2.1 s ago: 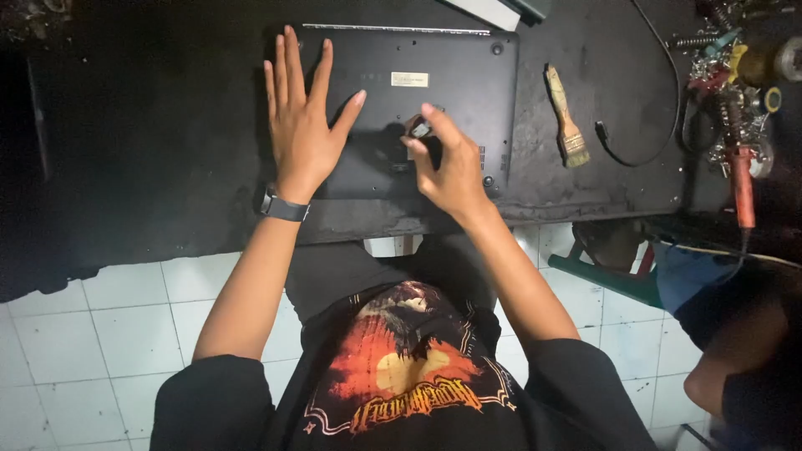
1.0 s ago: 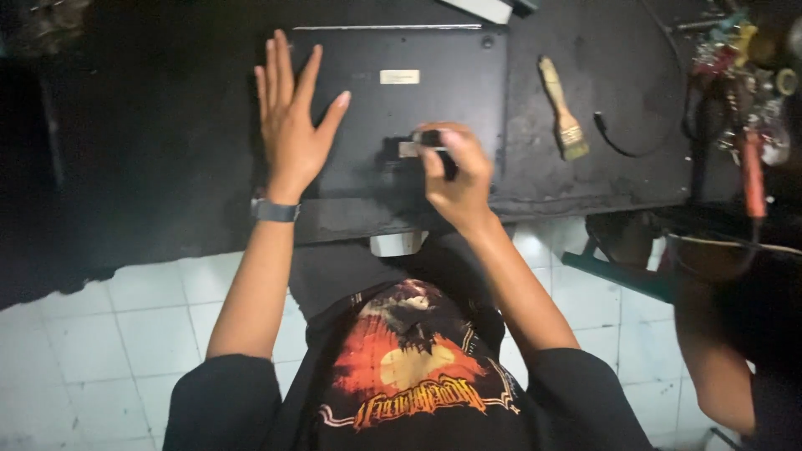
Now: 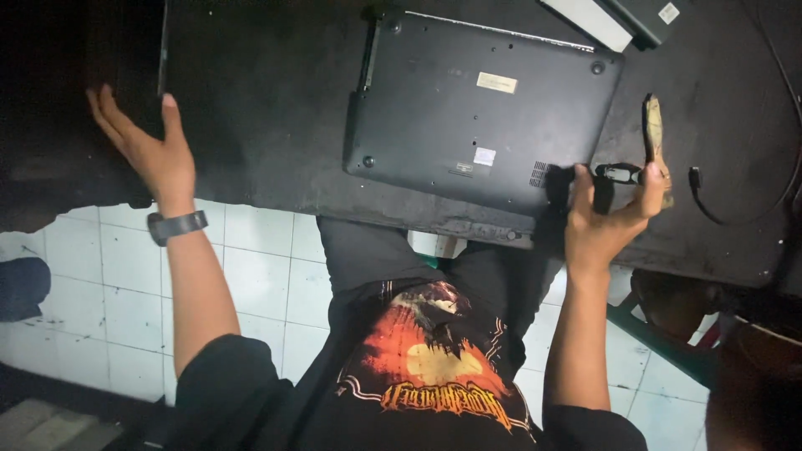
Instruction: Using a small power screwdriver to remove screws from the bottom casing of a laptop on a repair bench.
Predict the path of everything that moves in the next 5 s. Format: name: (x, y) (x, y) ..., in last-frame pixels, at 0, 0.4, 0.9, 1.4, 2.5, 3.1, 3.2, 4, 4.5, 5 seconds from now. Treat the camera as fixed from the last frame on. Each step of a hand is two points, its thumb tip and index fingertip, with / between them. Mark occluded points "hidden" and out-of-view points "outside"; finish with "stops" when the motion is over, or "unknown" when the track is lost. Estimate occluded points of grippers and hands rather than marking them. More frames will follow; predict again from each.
black smartphone: (142, 48) (142, 48) (142, 48) (142, 48) (142, 48) (142, 48) (142, 48) (141, 44) (125, 51) (113, 62)
left hand: (167, 98)/(103, 83) (168, 93)/(119, 84) (175, 82)/(134, 68) (190, 95)/(153, 73) (174, 88)/(136, 70) (183, 105)/(151, 85) (181, 110)/(150, 90) (173, 71)/(123, 49) (157, 70)/(116, 64) (123, 68)/(126, 74)
right hand: (586, 166)/(651, 172) (598, 181)/(647, 178) (599, 183)/(651, 180) (594, 182)/(652, 180) (599, 183)/(650, 179) (599, 180)/(650, 177) (598, 181)/(647, 177) (607, 180)/(647, 167) (604, 172)/(643, 158) (612, 177)/(645, 159)

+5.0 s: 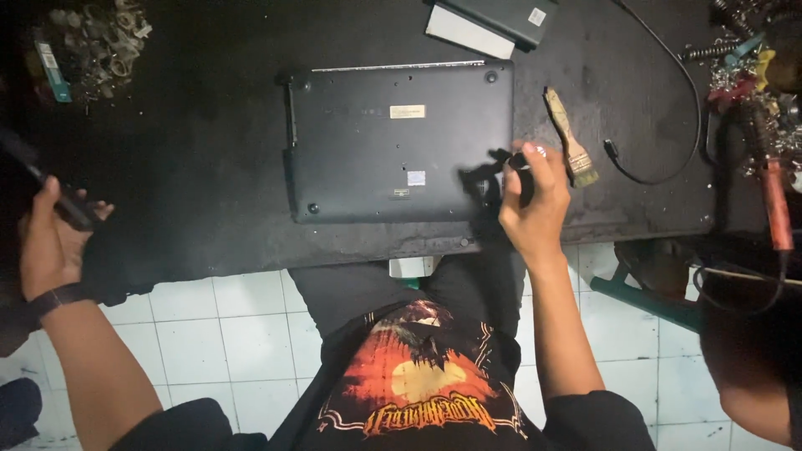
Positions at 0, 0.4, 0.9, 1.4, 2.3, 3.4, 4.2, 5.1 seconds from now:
black smartphone: (45, 182) (37, 205) (31, 182) (25, 179) (9, 199) outside outside outside
left hand: (56, 184)/(63, 188) (29, 194)/(32, 191) outside/(1, 171) (61, 194)/outside outside (47, 204)/outside (58, 199)/outside (52, 199)/outside
right hand: (516, 168)/(526, 148) (513, 165)/(534, 150) (507, 164)/(530, 149) (499, 172)/(521, 157) (501, 167)/(523, 157) (498, 168)/(529, 150) (504, 167)/(528, 151) (491, 165)/(520, 156)

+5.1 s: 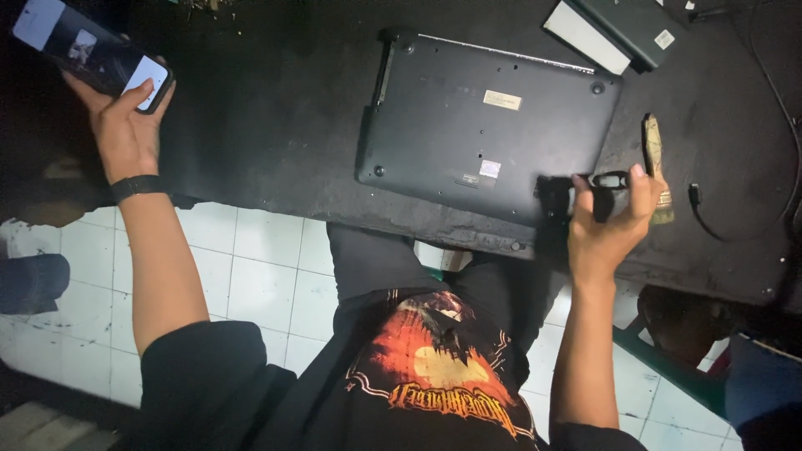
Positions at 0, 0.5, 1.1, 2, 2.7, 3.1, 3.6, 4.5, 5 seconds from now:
black smartphone: (93, 54) (91, 56) (93, 50) (101, 52) (104, 59) (104, 58) (93, 48) (109, 64) (110, 77)
left hand: (153, 92)/(65, 54) (153, 95)/(64, 54) (154, 88)/(67, 54) (154, 88)/(70, 55) (153, 88)/(70, 52) (159, 95)/(68, 56) (160, 88)/(68, 57) (59, 72)/(87, 33) (56, 83)/(105, 46)
right hand: (584, 177)/(634, 173) (591, 177)/(635, 177) (600, 186)/(647, 175) (593, 178)/(645, 173) (608, 190)/(640, 172) (610, 189)/(644, 172) (592, 183)/(639, 178) (587, 181)/(638, 181) (599, 185)/(631, 173)

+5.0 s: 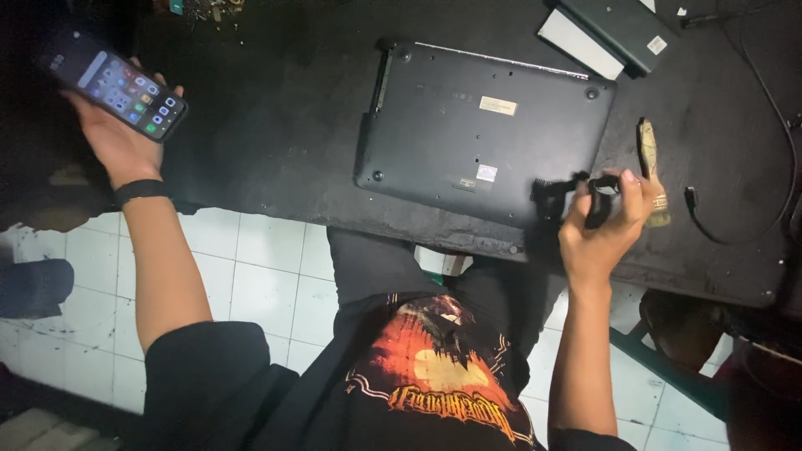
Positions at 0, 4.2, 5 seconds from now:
small black power screwdriver: (605, 184) (474, 192) (437, 192)
black smartphone: (117, 85) (195, 120) (195, 121)
left hand: (64, 92)/(113, 56) (173, 94)/(157, 88) (187, 100)/(158, 87)
right hand: (594, 188)/(623, 175) (464, 200)/(489, 183) (438, 197)/(439, 188)

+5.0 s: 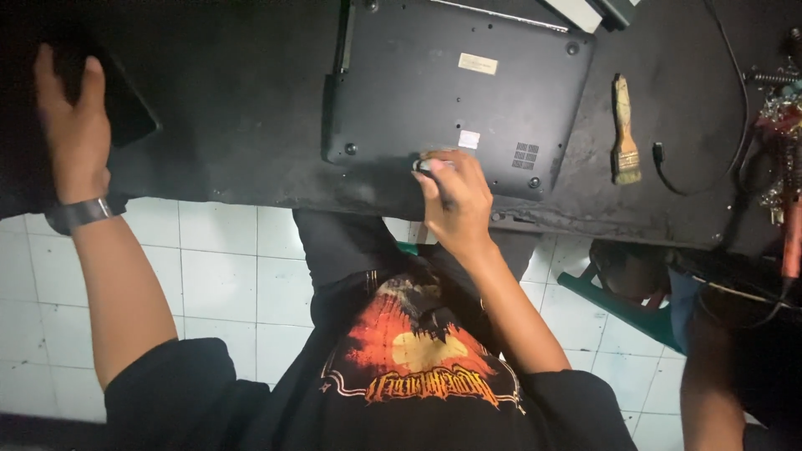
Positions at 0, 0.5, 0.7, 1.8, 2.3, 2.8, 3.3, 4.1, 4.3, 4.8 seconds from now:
small black power screwdriver: (426, 167) (330, 147) (339, 146) (338, 75) (383, 30) outside outside outside outside outside
left hand: (90, 63)/(43, 45) (251, 118)/(258, 99) (276, 110)/(287, 96) (387, 144)/(331, 84) (389, 136)/(341, 79) (411, 85)/(378, 27) (413, 92)/(384, 39) (417, 81)/(378, 24) stops
right hand: (426, 171)/(429, 162) (335, 156)/(326, 134) (332, 153)/(305, 145) (330, 84)/(328, 49) (366, 49)/outside outside outside outside (394, 4)/outside (396, 2)/outside

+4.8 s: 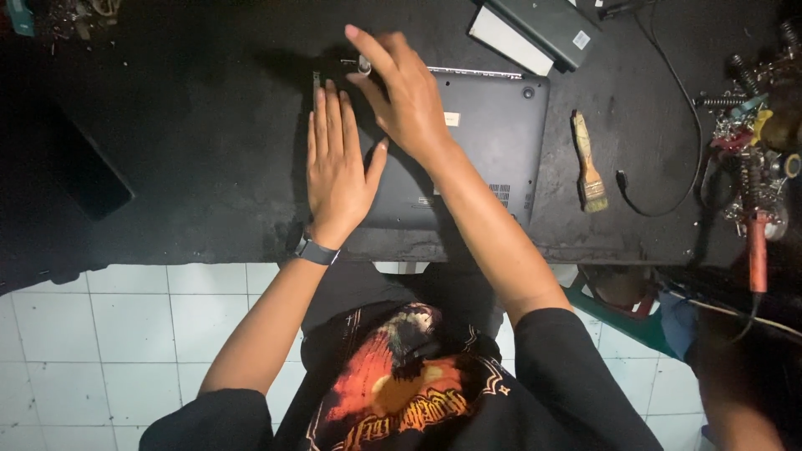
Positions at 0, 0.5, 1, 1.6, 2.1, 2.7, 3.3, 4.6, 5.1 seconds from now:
small black power screwdriver: (365, 63) (494, 57) (467, 67) (579, 63) (603, 64) (589, 61) (579, 64) (578, 203) (561, 232)
right hand: (357, 70)/(355, 30) (468, 70)/(522, 31) (459, 78)/(477, 46) (536, 66)/(624, 58) (572, 71)/(650, 48) (550, 69)/(632, 42) (559, 76)/(617, 52) (550, 207)/(615, 197) (531, 225)/(587, 233)

